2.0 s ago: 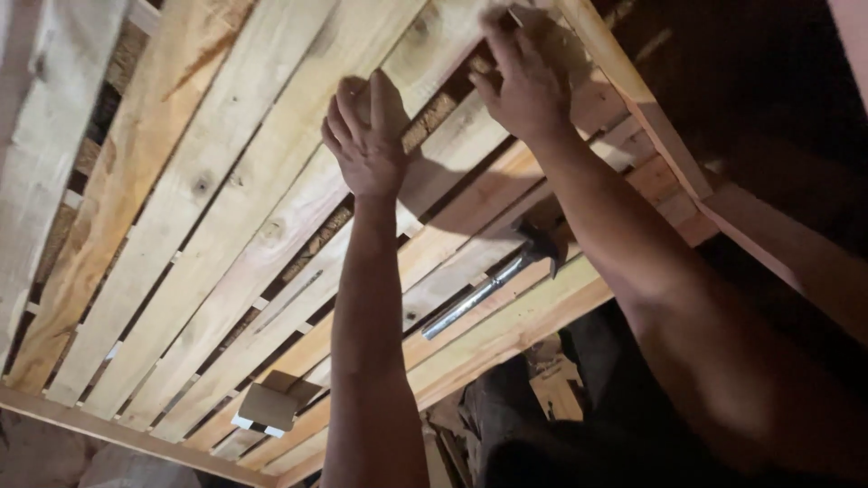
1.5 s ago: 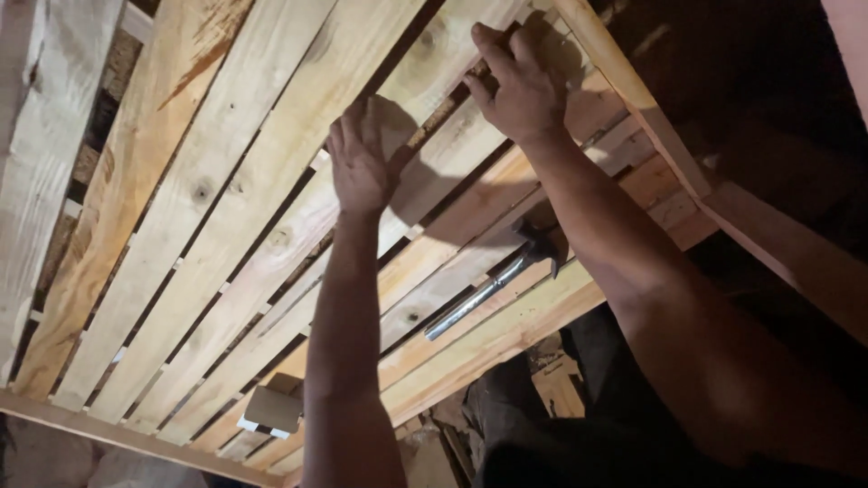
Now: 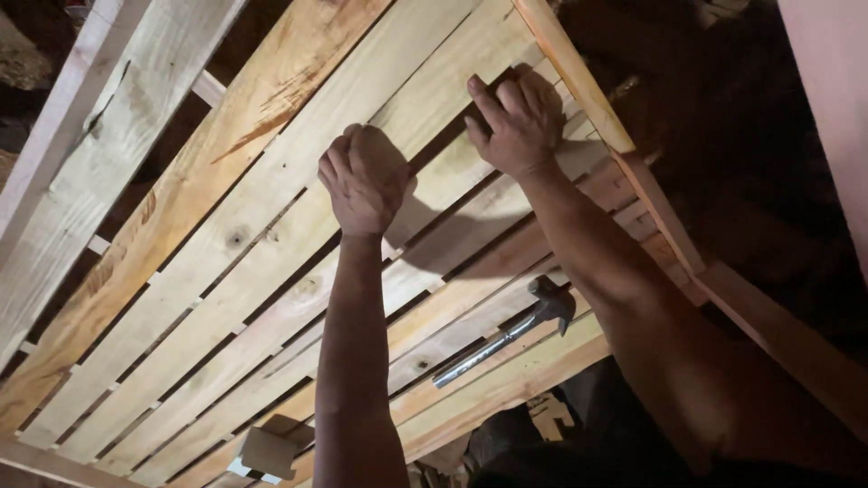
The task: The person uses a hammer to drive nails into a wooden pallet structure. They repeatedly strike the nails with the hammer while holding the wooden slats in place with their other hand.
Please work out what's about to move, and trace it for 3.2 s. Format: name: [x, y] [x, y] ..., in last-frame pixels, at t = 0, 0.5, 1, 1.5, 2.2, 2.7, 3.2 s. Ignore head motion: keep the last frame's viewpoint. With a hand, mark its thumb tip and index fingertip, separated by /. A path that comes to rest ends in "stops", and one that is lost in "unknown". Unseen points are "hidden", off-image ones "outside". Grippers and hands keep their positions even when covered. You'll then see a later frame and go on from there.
yellowish wooden slat: [275, 262] [276, 255] [274, 256] [253, 249] stops
pale wooden slat with dark knot: [232, 237] [232, 237] [232, 237] [218, 223] [203, 209] stops
orange-brown wooden slat: [199, 183] [199, 183] [199, 183] [199, 183] [192, 174] [186, 172] [174, 167]
left hand: [409, 166]/[356, 133] [412, 157]/[357, 122] [410, 172]/[353, 123] [368, 113]/[322, 63] [359, 74]/[317, 37] [337, 3]/outside outside
right hand: [470, 116]/[473, 83] [471, 110]/[472, 79] [464, 91]/[464, 80] [421, 41]/[423, 10] [421, 39]/outside [406, 26]/outside [412, 24]/outside

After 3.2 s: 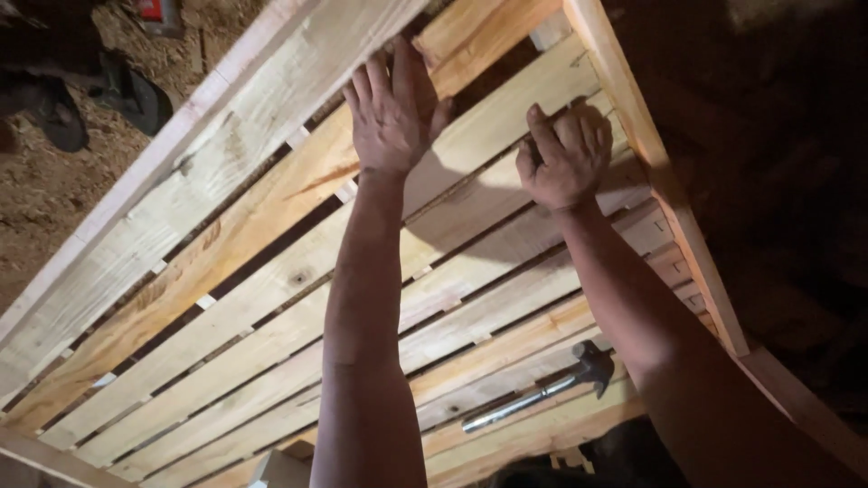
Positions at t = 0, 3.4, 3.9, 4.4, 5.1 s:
claw hammer with metal handle: [552, 388] [449, 242] [448, 236] [419, 281] [423, 287]
left hand: [450, 94]/[397, 37] [433, 246]/[413, 240] [439, 239]/[421, 229] [437, 298]/[431, 303] [454, 300]/[433, 297]
right hand: [528, 136]/[530, 105] [533, 140]/[526, 121] [531, 138]/[530, 118] [535, 139]/[528, 117] [509, 312]/[520, 317]

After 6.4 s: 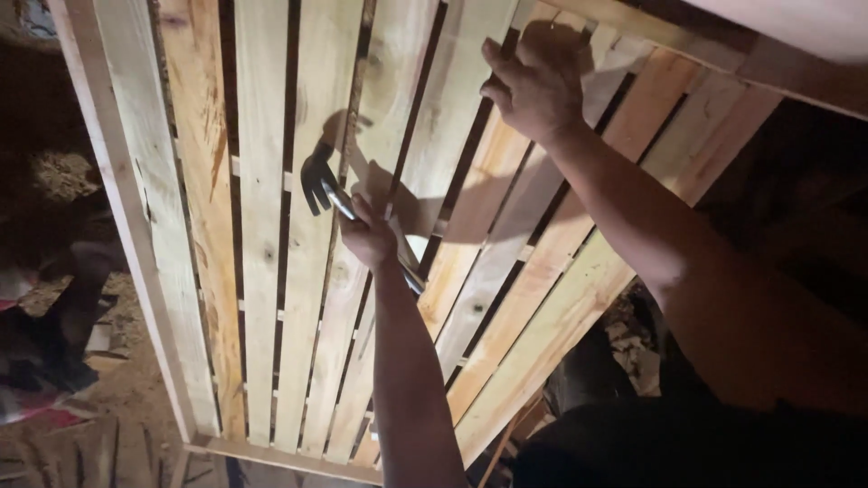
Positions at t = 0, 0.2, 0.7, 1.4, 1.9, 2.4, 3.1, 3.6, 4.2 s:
claw hammer with metal handle: [345, 206] [350, 199] [385, 144] [392, 95] [491, 144] [489, 96] [412, 175] [407, 163] [392, 92]
left hand: [354, 194]/[357, 199] [358, 194]/[362, 203] [394, 155]/[404, 162] [415, 129]/[407, 125] [504, 161]/[514, 162] [498, 138]/[505, 155] [437, 202]/[444, 211] [430, 189]/[440, 202] [407, 136]/[434, 137]
right hand: [484, 80]/[489, 39] [482, 84]/[484, 41] [481, 77]/[470, 35] [479, 82]/[470, 37] [509, 57]/[510, 69] [490, 56]/[482, 37] [399, 50]/[397, 6] [390, 37]/[386, 5] [411, 36]/[399, 6]

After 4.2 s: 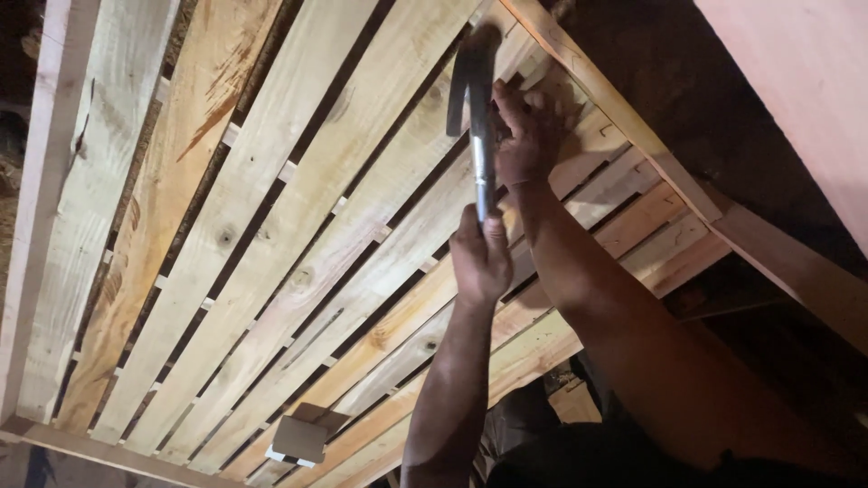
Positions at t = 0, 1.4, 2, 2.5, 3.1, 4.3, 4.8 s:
claw hammer with metal handle: [483, 169] [418, 214] [405, 213] [409, 188] [426, 72] [358, 140] [363, 136]
left hand: [492, 220]/[501, 219] [433, 257]/[441, 263] [415, 255]/[430, 267] [419, 232]/[437, 240] [436, 128]/[439, 153] [370, 185]/[395, 207] [384, 181]/[403, 204]
right hand: [489, 109]/[496, 84] [434, 86]/[436, 59] [426, 68]/[419, 30] [425, 66]/[420, 32] [454, 52]/[453, 62] [370, 12]/outside [368, 5]/outside

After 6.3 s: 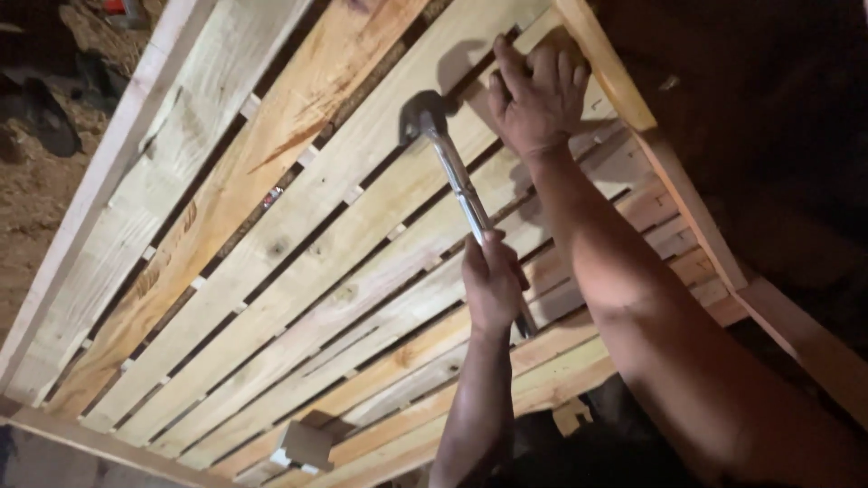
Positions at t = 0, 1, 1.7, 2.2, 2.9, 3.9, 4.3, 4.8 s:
claw hammer with metal handle: [462, 190] [457, 188] [441, 197] [483, 128] [489, 104] [388, 217] [381, 208] [294, 48]
left hand: [484, 233]/[507, 239] [483, 237]/[507, 243] [471, 243]/[496, 246] [487, 189]/[490, 183] [495, 156]/[482, 168] [340, 82]/[302, 36] [384, 224]/[382, 221] [333, 102]/[328, 109]
right hand: [495, 72]/[500, 39] [494, 69]/[501, 33] [495, 76]/[496, 39] [497, 72]/[498, 36] [514, 67]/[513, 63] [408, 18]/outside [400, 9]/outside [409, 6]/outside

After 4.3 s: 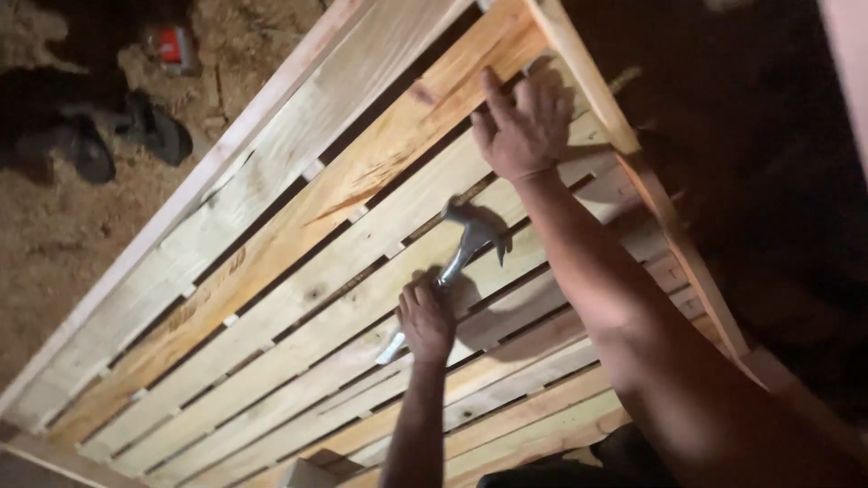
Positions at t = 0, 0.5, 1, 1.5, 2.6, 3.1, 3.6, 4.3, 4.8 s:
claw hammer with metal handle: [446, 275] [410, 156] [475, 144] [503, 121] [472, 225] [535, 379] [567, 182] [613, 224] [637, 248]
left hand: [436, 282]/[433, 278] [418, 186]/[406, 186] [486, 189]/[488, 186] [521, 161]/[503, 130] [486, 260]/[480, 244] [548, 387]/[535, 370] [556, 191]/[543, 203] [600, 258]/[591, 261] [624, 271]/[592, 271]
right hand: [474, 108]/[491, 63] [481, 105]/[481, 64] [488, 102]/[494, 67] [498, 102]/[516, 94] [488, 116]/[485, 80] [715, 213]/[708, 221] [713, 242]/[715, 244] [719, 240]/[716, 250] [729, 238]/[722, 253]

